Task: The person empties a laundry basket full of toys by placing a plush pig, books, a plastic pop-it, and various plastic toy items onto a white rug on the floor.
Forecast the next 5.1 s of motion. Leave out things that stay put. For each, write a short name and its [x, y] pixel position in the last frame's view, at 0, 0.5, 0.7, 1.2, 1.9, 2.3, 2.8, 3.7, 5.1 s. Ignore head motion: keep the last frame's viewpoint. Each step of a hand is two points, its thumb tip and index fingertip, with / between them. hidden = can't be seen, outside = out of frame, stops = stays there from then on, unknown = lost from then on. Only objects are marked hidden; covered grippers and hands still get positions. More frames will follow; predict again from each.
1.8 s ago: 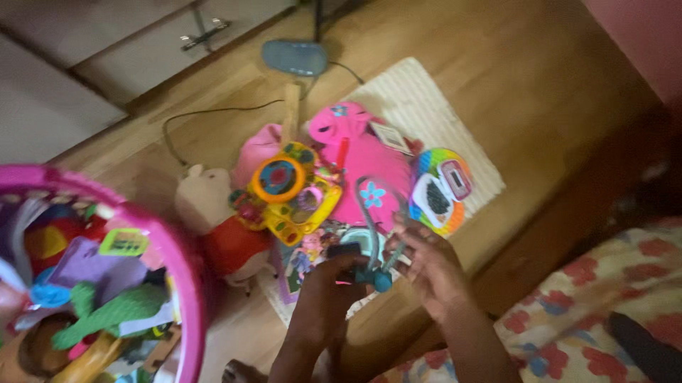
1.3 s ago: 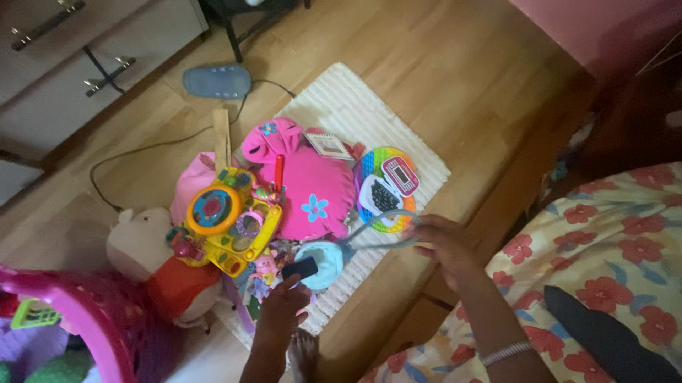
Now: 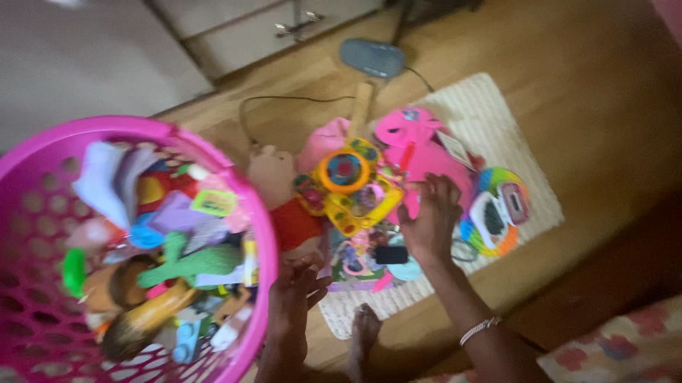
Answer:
green plush cactus in brown pot: [170, 266] [170, 266] [170, 266] [185, 268] [160, 298] [150, 259] [218, 172] [503, 159] [442, 158]
left hand: [310, 271]/[313, 263] [162, 324]/[166, 311] [116, 334]/[119, 319] [66, 341]/[65, 327] [102, 305]/[96, 280] [114, 295]/[107, 273] [226, 240]/[217, 243] [404, 229]/[416, 211] [180, 297]/[186, 278]
right hand: [402, 208]/[410, 185] [220, 265]/[215, 239] [214, 268]/[211, 238] [201, 281]/[219, 269] [82, 317]/[128, 302] [45, 255]/[61, 264] [271, 228]/[268, 203] [519, 163]/[538, 144] [333, 206]/[336, 163]

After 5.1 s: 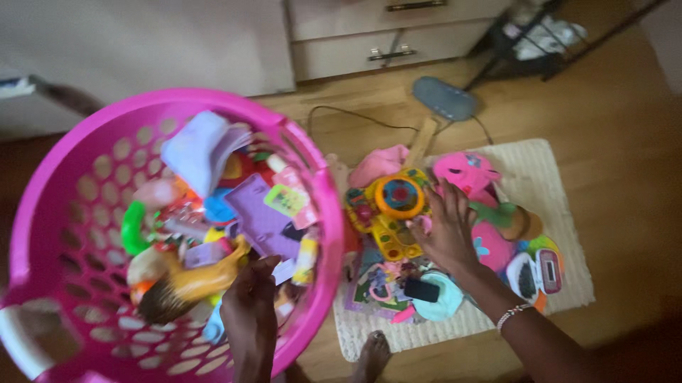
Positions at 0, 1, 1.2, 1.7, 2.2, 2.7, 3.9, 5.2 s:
plastic toy lion: [192, 285] [216, 276] [222, 276] [184, 262] [249, 216] [411, 202] [501, 141] [501, 141]
left hand: [267, 276]/[274, 259] [125, 354]/[109, 333] [120, 353]/[105, 333] [145, 333]/[134, 315] [213, 292]/[203, 259] [392, 280]/[388, 245] [359, 259]/[358, 250] [128, 349]/[124, 331]
right hand: [412, 228]/[428, 188] [234, 292]/[228, 252] [236, 287]/[225, 256] [199, 282]/[206, 256] [227, 273]/[224, 257] [423, 274]/[414, 245] [544, 213]/[537, 208] [252, 180]/[257, 176]

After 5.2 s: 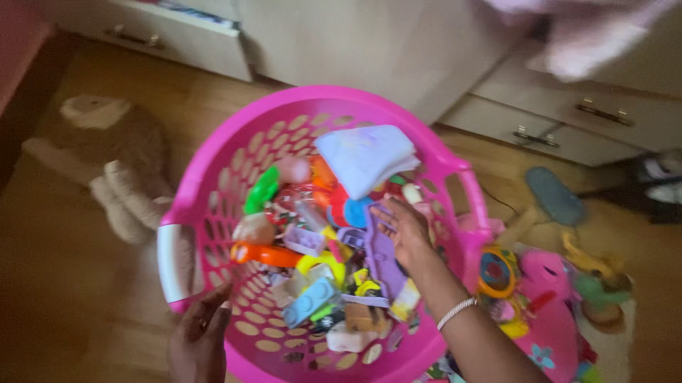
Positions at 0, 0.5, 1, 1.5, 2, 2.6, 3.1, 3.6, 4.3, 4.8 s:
folded white paper with scribbles: [365, 156] [350, 151] [339, 141] [336, 172] [339, 277] [469, 355] outside outside [611, 374] [611, 374]
left hand: [225, 308]/[225, 288] [207, 300]/[210, 279] [246, 293]/[248, 270] [244, 276]/[244, 261] [299, 292]/[295, 270] outside outside outside outside/[492, 375] [340, 331]/[345, 313]
right hand: [390, 200]/[389, 197] [361, 170]/[360, 171] [345, 139]/[359, 140] [352, 185]/[359, 174] [409, 310]/[405, 292] outside/[532, 354] outside outside outside/[537, 371] [418, 290]/[420, 277]

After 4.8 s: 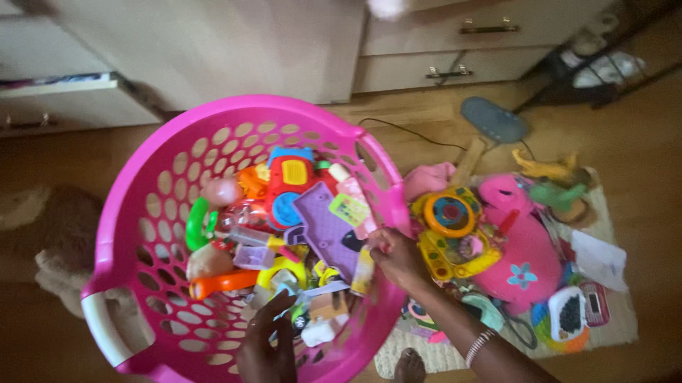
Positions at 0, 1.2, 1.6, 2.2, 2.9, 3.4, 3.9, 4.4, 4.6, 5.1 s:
small lime green toy basket: [348, 210] [376, 232] [414, 259] [489, 340] [456, 296] stops
pale pink building block: [361, 217] [350, 242] [358, 255] [444, 309] [437, 297] [431, 296] stops
brown toy block: [327, 306] [327, 306] [327, 306] [327, 306] [327, 306] [327, 306] [327, 306] [327, 306] [327, 306] [322, 291]
left hand: [287, 315]/[288, 297] [320, 277]/[296, 248] [382, 289]/[354, 256] [455, 314]/[453, 313] [443, 311]/[448, 312] [455, 269]/[459, 265] [285, 260]/[282, 246] [268, 285]/[270, 275] [273, 285]/[278, 277] [328, 304]/[326, 268]
right hand: [372, 252]/[372, 239] [361, 255]/[358, 231] [421, 259]/[405, 249] [501, 327]/[497, 328] [497, 312]/[490, 311] [506, 278]/[513, 270] [364, 249]/[369, 226] [348, 256]/[353, 229] [345, 266]/[349, 241] [346, 270]/[343, 241]

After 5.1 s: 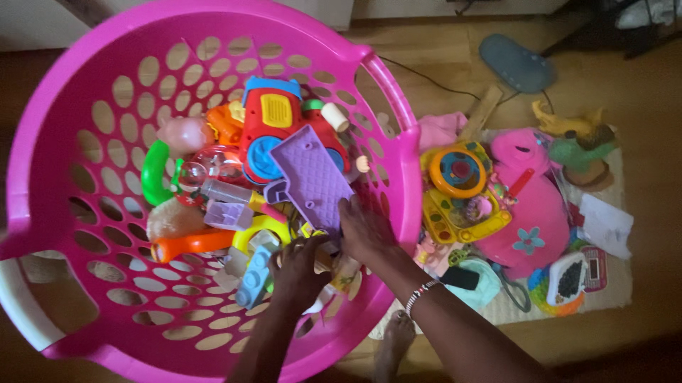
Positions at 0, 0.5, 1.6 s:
brown toy block: [320, 261] [306, 254] [344, 254]
left hand: [328, 275]/[325, 234] [298, 264]/[301, 243] [362, 286]/[340, 239]
right hand: [348, 237]/[345, 203] [346, 240]/[350, 217] [350, 188]/[346, 190]

